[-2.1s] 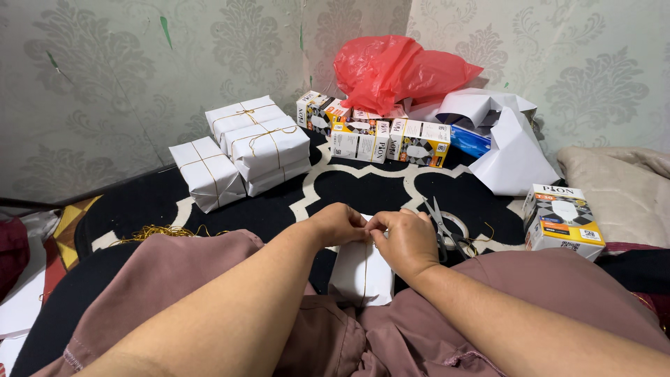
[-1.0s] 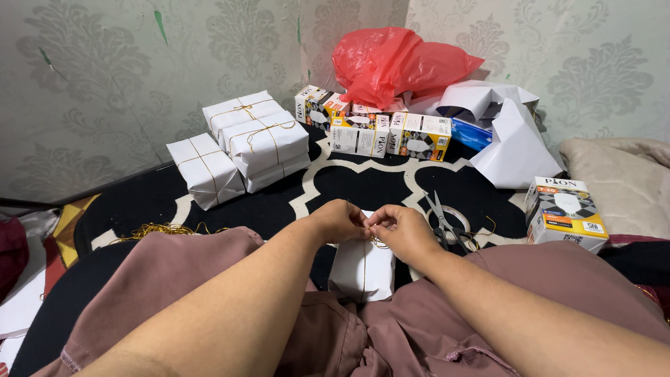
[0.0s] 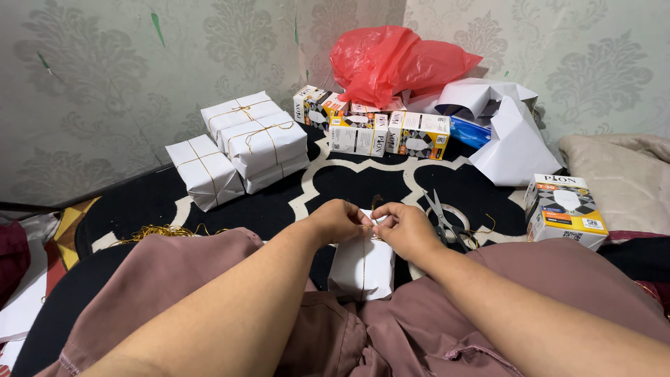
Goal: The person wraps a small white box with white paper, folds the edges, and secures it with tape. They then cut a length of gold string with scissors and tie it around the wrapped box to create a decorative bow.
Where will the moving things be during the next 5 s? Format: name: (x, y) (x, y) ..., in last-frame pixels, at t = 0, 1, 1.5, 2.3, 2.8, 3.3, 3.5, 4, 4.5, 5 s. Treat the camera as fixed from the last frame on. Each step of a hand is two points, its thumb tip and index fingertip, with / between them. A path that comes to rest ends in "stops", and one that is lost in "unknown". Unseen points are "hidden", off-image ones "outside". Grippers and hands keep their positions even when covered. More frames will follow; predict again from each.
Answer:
length of gold string: (371, 230) (374, 235) (365, 238) (356, 237) (362, 231) (363, 231) (363, 231) (358, 237) (364, 236) (364, 236)
left hand: (372, 232)/(366, 230) (364, 235)/(366, 232) (368, 241)/(363, 238) (360, 235)/(360, 235) (361, 233)/(360, 234) (362, 234)/(361, 233) (363, 235)/(361, 233) (363, 241)/(360, 225) (367, 238)/(350, 216) (366, 238)/(349, 217)
right hand: (375, 231)/(374, 220) (386, 227)/(391, 235) (362, 223)/(365, 218) (360, 236)/(358, 233) (371, 226)/(372, 227) (369, 225)/(370, 222) (368, 224)/(366, 223) (357, 231)/(368, 227) (365, 226)/(366, 223) (372, 227)/(367, 220)

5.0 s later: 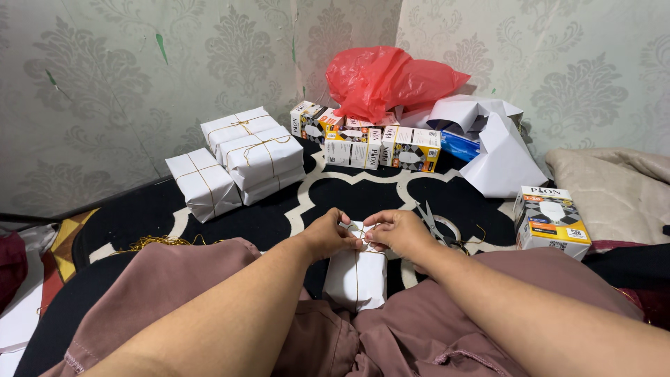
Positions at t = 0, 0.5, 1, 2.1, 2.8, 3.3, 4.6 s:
left hand: (363, 246)/(346, 226) (361, 246)/(348, 227) (358, 240)/(356, 232) (362, 242)/(358, 246) (361, 241)/(364, 236) stops
right hand: (368, 235)/(364, 228) (364, 243)/(360, 242) (360, 245)/(365, 239) (360, 236)/(359, 234) (366, 238)/(369, 232) (366, 241)/(370, 236) (368, 243)/(368, 240)

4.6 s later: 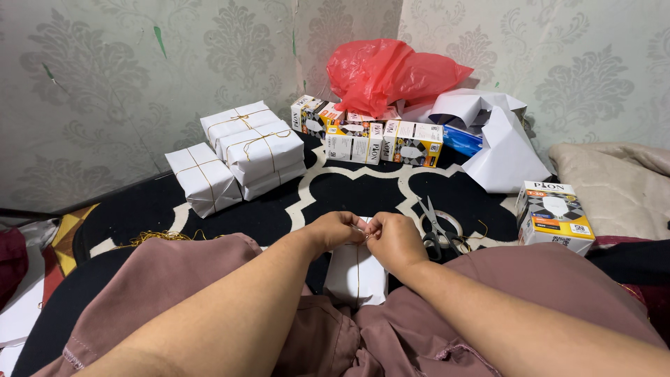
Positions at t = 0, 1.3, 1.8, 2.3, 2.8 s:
left hand: (364, 238)/(365, 231) (346, 218)/(345, 222) (342, 221)/(341, 226) (363, 216)/(362, 223) (372, 232)/(366, 236)
right hand: (372, 237)/(372, 235) (387, 237)/(383, 243) (381, 243)/(371, 249) (378, 232)/(371, 234) (393, 202)/(389, 199)

